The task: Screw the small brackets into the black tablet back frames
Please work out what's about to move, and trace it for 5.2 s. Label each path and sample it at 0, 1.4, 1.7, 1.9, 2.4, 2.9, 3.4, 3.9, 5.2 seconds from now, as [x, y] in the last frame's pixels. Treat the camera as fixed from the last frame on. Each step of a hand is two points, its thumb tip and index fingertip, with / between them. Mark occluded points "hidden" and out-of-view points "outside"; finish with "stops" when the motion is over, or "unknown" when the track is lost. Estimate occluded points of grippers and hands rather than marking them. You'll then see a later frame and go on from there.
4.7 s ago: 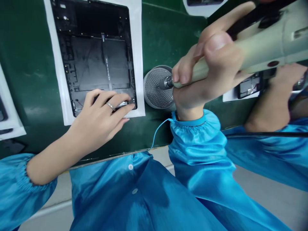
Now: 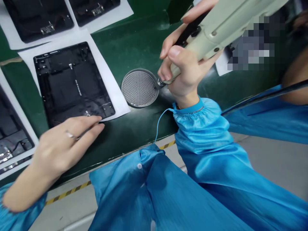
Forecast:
pale green electric screwdriver: [214, 33] hidden [179, 58] hidden outside outside hidden [135, 52] hidden
black tablet back frame: [73, 87] [78, 81] stops
small black bracket: hidden [89, 129] hidden hidden hidden hidden [115, 104] hidden hidden
left hand: [88, 134]/[105, 118] [80, 135]/[92, 126] [85, 130]/[100, 126] [87, 126]/[104, 119] [108, 117]/[106, 116] [111, 96]/[116, 92] [117, 102]/[119, 100] [121, 121]/[118, 106] [114, 117]/[120, 106]

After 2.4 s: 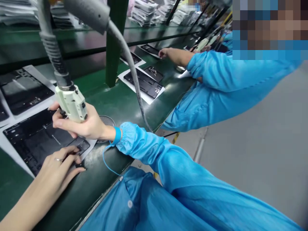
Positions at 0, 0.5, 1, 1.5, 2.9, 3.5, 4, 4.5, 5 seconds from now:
pale green electric screwdriver: [72, 103] [86, 100] [80, 115] [76, 127] hidden [116, 114] [112, 114] [67, 133] [66, 135]
left hand: [79, 164]/[79, 163] [80, 145]/[84, 140] [88, 147]/[89, 145] [93, 163]/[89, 151] [86, 161]/[91, 150] [86, 162]/[90, 150] [86, 161]/[90, 151] [85, 164]/[90, 153] [87, 164]/[89, 152]
right hand: [48, 139]/[46, 109] [61, 121]/[65, 106] [63, 131]/[65, 116] [55, 146]/[62, 128] unknown

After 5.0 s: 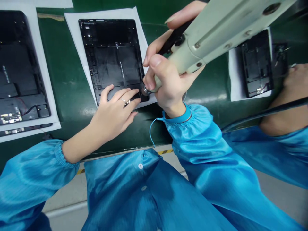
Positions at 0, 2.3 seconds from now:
pale green electric screwdriver: [205, 40] [209, 65]
left hand: [134, 110]/[140, 101] [136, 103]/[138, 107]
right hand: [155, 55]/[167, 36] [159, 71]/[155, 67]

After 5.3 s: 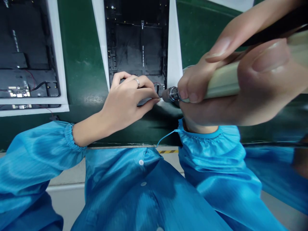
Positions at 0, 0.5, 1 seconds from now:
small black bracket: [146, 101] [146, 101] [153, 93]
left hand: [153, 98]/[155, 102] [154, 98]/[156, 101] [152, 101]/[160, 91]

